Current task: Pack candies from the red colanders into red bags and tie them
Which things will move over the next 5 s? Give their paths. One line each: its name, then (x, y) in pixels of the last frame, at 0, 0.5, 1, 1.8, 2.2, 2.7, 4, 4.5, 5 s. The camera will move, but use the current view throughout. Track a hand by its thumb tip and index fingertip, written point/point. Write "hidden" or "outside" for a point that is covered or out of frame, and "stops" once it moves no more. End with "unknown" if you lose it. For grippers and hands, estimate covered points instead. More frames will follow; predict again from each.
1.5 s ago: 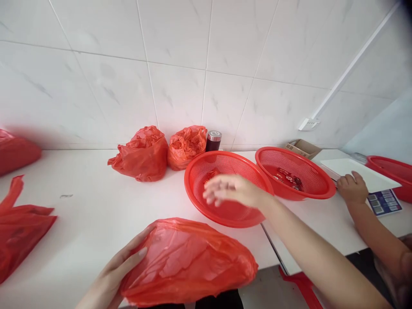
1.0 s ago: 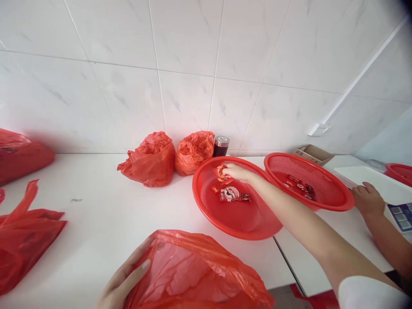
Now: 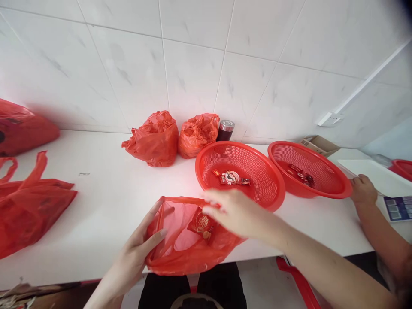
red plastic bag: (190, 239) (192, 239) (185, 240) (191, 237) (192, 235) (184, 246) (199, 219) (177, 252) (177, 255)
small red wrapped candy: (218, 175) (221, 172) (186, 214) (185, 240) (185, 240) hidden hidden hidden hidden
white and red wrapped candies: (232, 179) (232, 179) (232, 179) (232, 179) (213, 177) (182, 262) hidden hidden hidden
left hand: (167, 224)/(162, 199) (154, 234)/(156, 214) (168, 230)/(161, 206) (165, 234)/(159, 208) (162, 232)/(153, 206) (161, 234)/(152, 205) (75, 117)/(106, 125) (106, 171)/(127, 166) (194, 196)/(196, 198)
right hand: (205, 206)/(200, 197) (212, 175)/(209, 173) (196, 236)/(187, 232) (239, 186)/(229, 177) (220, 179)/(215, 179) (191, 221)/(175, 208) unknown

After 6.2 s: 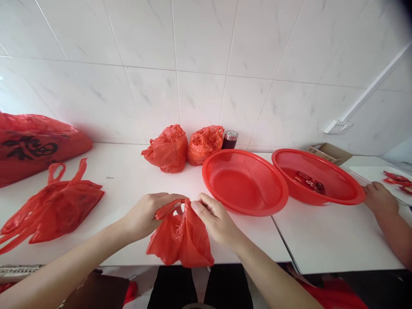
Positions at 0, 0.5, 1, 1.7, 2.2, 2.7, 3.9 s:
red plastic bag: (182, 236) (190, 227) (195, 228) (195, 226) (195, 225) (192, 231) (189, 252)
left hand: (169, 207)/(186, 203) (174, 203)/(182, 201) (186, 200)/(188, 202) (192, 201)/(190, 197) (180, 191)/(178, 200) (152, 186)/(156, 197) (184, 247)/(186, 227)
right hand: (196, 202)/(204, 214) (198, 221)/(210, 218) (212, 220)/(216, 222) (215, 222)/(208, 218) (218, 234)/(211, 235) (223, 218)/(218, 225) (205, 218)/(208, 217)

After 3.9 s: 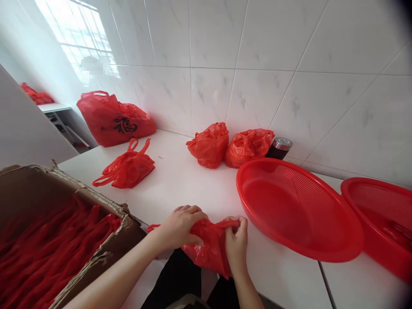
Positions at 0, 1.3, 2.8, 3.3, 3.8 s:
red plastic bag: (206, 245) hidden (124, 175) (156, 166) (156, 166)
right hand: (228, 221)/(231, 221) (221, 223)/(222, 218) unknown

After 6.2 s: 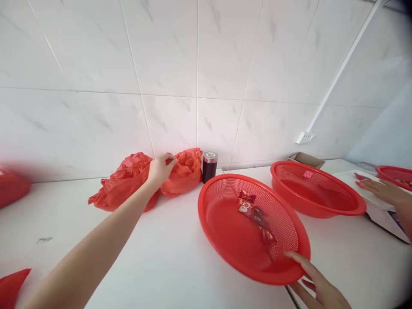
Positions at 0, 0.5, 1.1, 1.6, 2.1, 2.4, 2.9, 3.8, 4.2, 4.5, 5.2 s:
red plastic bag: hidden hidden (189, 175) (198, 152) (188, 174) (195, 158) (217, 157) (167, 214) (180, 246) (184, 279) (178, 301)
red bag stuffed with spare bags: (182, 172) (183, 185) (184, 178) (177, 176) (178, 181) (178, 183) (180, 172) stops
crumpled red plastic bag: hidden hidden hidden hidden (203, 182) (207, 171) hidden hidden (177, 228) stops
left hand: (176, 168)/(178, 168) (176, 178)/(169, 163) (182, 192)/(180, 175) (166, 186)/(163, 175) (166, 196)/(166, 184) (164, 178)/(165, 168) (184, 184)/(184, 178) (152, 232)/(159, 228) (148, 268)/(145, 273) (110, 267)/(116, 255) (111, 272)/(109, 267)
right hand: (293, 278)/(288, 254) (220, 196)/(213, 190) (193, 165)/(192, 166) (222, 131)/(221, 130) (215, 143)/(213, 142) (236, 125)/(236, 126) (229, 122)/(230, 122) (193, 183)/(195, 174) (204, 255)/(217, 265) (209, 293)/(210, 308) outside

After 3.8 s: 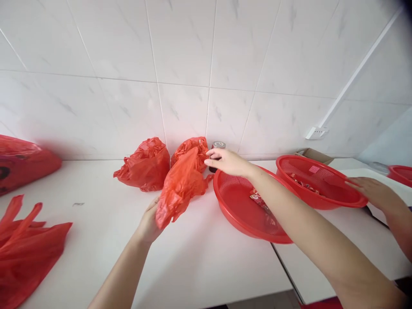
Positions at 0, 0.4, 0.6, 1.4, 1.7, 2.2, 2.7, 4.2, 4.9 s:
red plastic bag: (182, 186) (193, 209) (198, 227) (191, 248) (204, 246) (210, 255) (215, 277) (204, 255) (203, 259)
red and white candy packets: (256, 197) (256, 197) (256, 197) (256, 197) (256, 197) (256, 197) (252, 192) (210, 246) (210, 246)
dark red wrapped candies: (268, 211) (268, 211) (268, 211) (268, 211) (268, 211) (268, 211) (268, 211) (267, 217) (213, 221)
left hand: (170, 198)/(174, 198) (166, 225)/(163, 230) (140, 218)/(142, 213) (139, 223)/(137, 221) (193, 247)/(197, 246) (162, 250)/(178, 237) (171, 262)/(182, 231) (179, 254)/(184, 224) (172, 253)/(167, 239)
right hand: (204, 163)/(205, 156) (214, 210)/(224, 220) (217, 236)/(217, 246) (223, 262)/(224, 269) (220, 278)/(217, 269) (247, 214)/(237, 208) (244, 196)/(244, 189) (264, 220)/(257, 204) (214, 238)/(208, 218)

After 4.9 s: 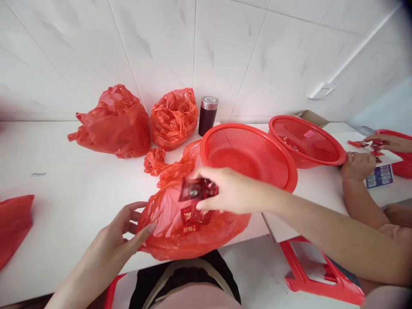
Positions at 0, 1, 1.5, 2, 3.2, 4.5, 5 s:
red plastic bag: (190, 223) (165, 220) (143, 233) (127, 255) (147, 225) (169, 218) (171, 216)
right hand: (200, 207)/(194, 186) (263, 198)/(261, 194) (281, 147)/(269, 131) unknown

